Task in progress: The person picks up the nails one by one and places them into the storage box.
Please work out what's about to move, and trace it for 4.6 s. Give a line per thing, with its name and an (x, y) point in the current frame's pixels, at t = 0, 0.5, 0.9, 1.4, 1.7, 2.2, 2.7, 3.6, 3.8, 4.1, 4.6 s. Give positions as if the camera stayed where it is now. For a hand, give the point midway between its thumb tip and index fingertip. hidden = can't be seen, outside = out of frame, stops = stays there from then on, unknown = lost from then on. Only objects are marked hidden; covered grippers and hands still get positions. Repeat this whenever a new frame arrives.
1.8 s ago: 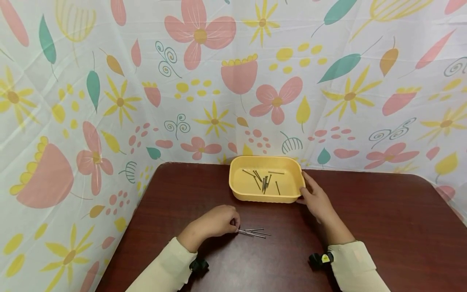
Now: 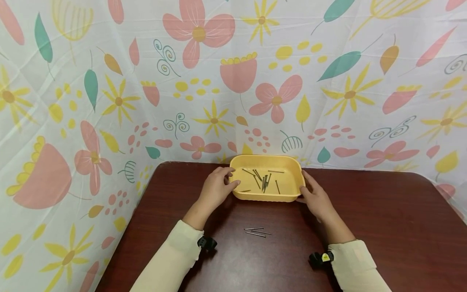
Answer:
left hand: (245, 177) (245, 176) (249, 188) (257, 210) (259, 219) (262, 227) (259, 229) stops

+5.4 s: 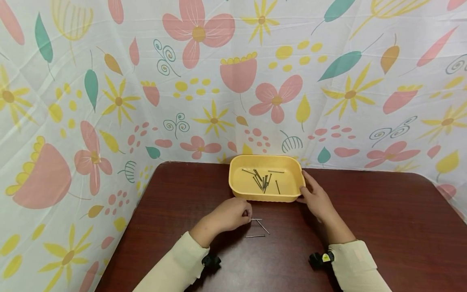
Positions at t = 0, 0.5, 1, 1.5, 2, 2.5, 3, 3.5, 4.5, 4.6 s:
thin metal nail: (256, 220) (255, 200) (249, 182) (246, 177) (238, 181) stops
left hand: (256, 220) (257, 203) (252, 186) (248, 181) (250, 175) (253, 179) (261, 194) (266, 213) (263, 226) (263, 226)

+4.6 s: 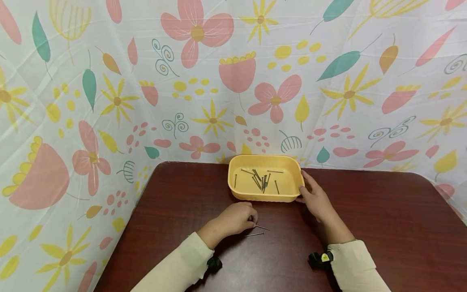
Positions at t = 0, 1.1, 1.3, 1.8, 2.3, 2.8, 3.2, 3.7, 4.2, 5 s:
thin metal nail: (262, 227) (263, 221) (263, 216) (257, 198) (250, 186) (245, 178) (244, 177) (247, 189) stops
left hand: (262, 226) (264, 220) (263, 216) (258, 200) (251, 190) (248, 182) (247, 179) (247, 174) (252, 179) (263, 204)

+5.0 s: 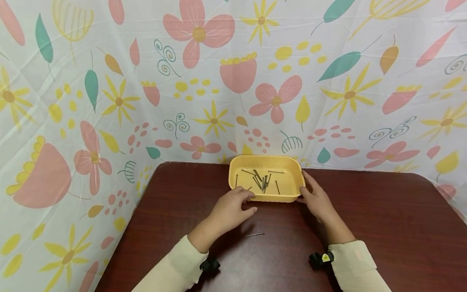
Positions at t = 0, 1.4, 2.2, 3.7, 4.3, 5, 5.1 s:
thin metal nail: (255, 234) (257, 235) (258, 235) (255, 204) (246, 189) (242, 176) (242, 175)
left hand: (264, 204) (257, 234) (256, 238) (258, 212) (252, 196) (249, 181) (248, 181)

